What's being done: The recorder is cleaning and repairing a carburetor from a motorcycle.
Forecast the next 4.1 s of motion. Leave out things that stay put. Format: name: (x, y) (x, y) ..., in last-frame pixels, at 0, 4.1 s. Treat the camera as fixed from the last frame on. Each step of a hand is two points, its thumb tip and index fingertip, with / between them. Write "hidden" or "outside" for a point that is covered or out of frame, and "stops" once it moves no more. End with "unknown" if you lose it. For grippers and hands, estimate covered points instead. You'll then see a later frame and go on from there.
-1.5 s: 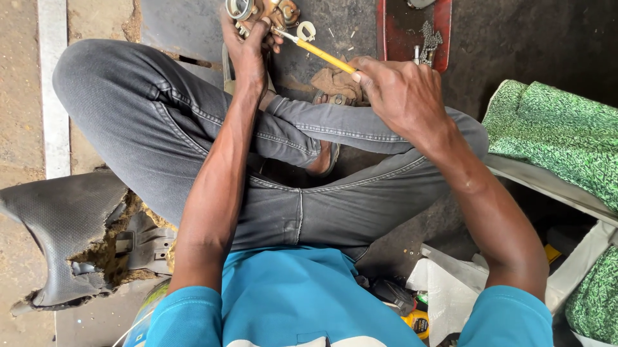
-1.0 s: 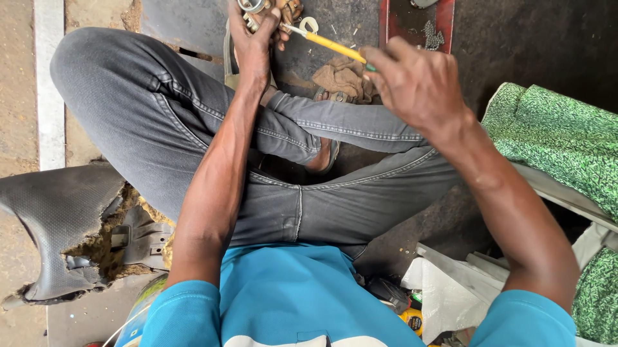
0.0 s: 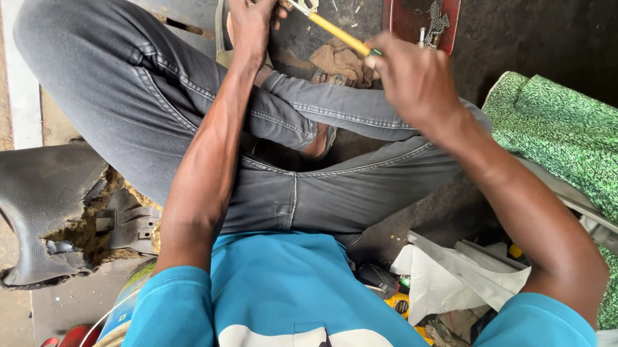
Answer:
right hand: (372, 57)/(374, 50) (379, 50)/(384, 37)

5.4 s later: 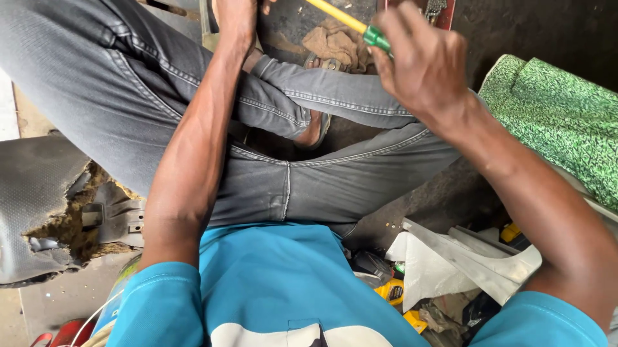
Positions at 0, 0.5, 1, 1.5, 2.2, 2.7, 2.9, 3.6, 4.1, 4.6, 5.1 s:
yellow screwdriver with green handle: (351, 22) (356, 11) (351, 18) (350, 17) (331, 18) (335, 28) (332, 19) (325, 11) (328, 11) (326, 18) (329, 22)
right hand: (374, 39)/(387, 36) (382, 23)/(385, 0) (374, 42)/(385, 16) (394, 46)/(374, 24) (373, 44)/(355, 18) (351, 49)/(351, 20) (358, 44)/(351, 13) (372, 37)/(349, 8) (373, 39)/(348, 8) (359, 47)/(348, 13) (363, 48)/(357, 24)

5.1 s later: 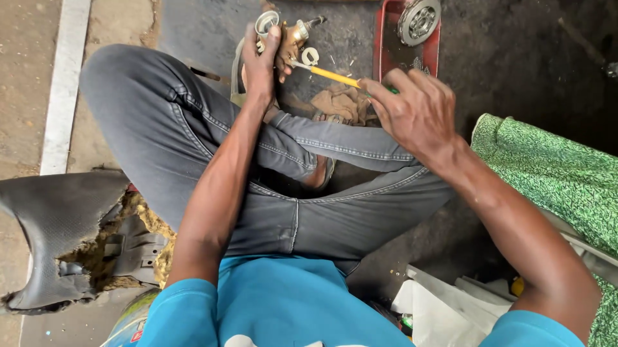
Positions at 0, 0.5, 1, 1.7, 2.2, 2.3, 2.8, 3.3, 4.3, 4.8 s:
metal carburetor: (284, 35) (288, 34) (291, 35) (292, 37) (291, 37) (291, 38) (291, 43) (289, 46) (287, 47) (280, 50)
yellow screwdriver with green handle: (347, 81) (350, 78) (350, 81) (345, 92) (340, 96) (339, 96) (343, 95) (343, 90) (347, 82) (358, 70)
left hand: (274, 29)/(274, 26) (279, 29)/(279, 26) (283, 32)/(278, 22) (288, 36)/(273, 12) (287, 36)/(266, 11) (283, 36)/(263, 14) (283, 36)/(269, 23) (281, 36)/(274, 31) (280, 37)/(277, 34) (272, 32)/(275, 40)
right hand: (372, 101)/(368, 83) (368, 99)/(366, 81) (367, 101)/(365, 82) (363, 111)/(363, 95) (357, 107)/(351, 102) (352, 114)/(356, 98) (357, 107)/(358, 99) (359, 101)/(360, 90) (356, 96)/(363, 83) (375, 82)/(379, 74)

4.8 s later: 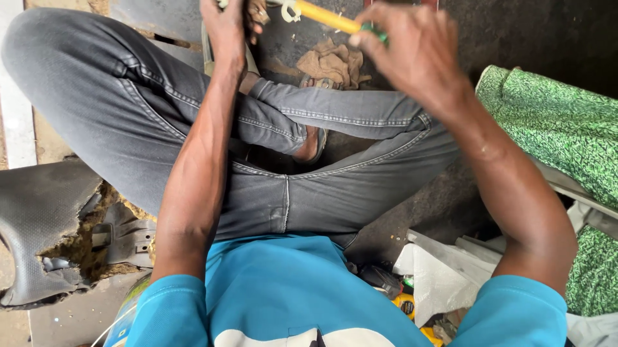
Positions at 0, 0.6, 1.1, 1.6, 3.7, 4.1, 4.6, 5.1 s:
metal carburetor: (251, 9) (251, 19) (241, 15) (246, 16) (227, 25) (236, 28) (239, 24) (249, 6)
yellow screwdriver with green handle: (338, 22) (340, 34) (317, 61) (312, 56) stops
left hand: outside outside/(235, 3) (204, 0)/(227, 0) (204, 3)/(250, 8) (187, 4)/(213, 2) (193, 7)/(232, 5) (196, 3)/outside outside
right hand: (361, 36)/(365, 24) (350, 36)/(349, 31) (337, 63)/(324, 60) (328, 49)/(319, 46) (353, 13)/(347, 21) (309, 32)/(313, 21) (286, 48)/(298, 19) outside

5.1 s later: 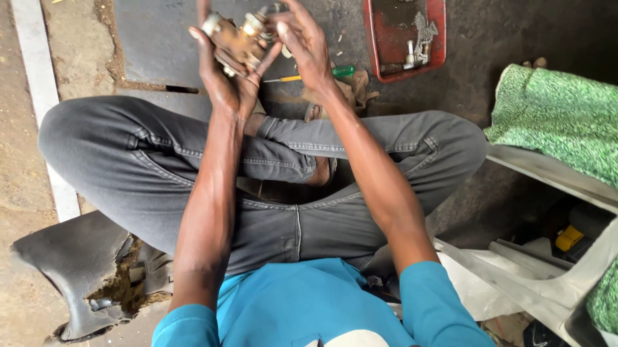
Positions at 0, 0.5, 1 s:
metal carburetor: (238, 41) (259, 49) (261, 50)
left hand: (190, 34)/outside (219, 31)/(265, 28) (226, 32)/(269, 36)
right hand: (279, 28)/outside (289, 18)/(281, 10) (284, 22)/(279, 16)

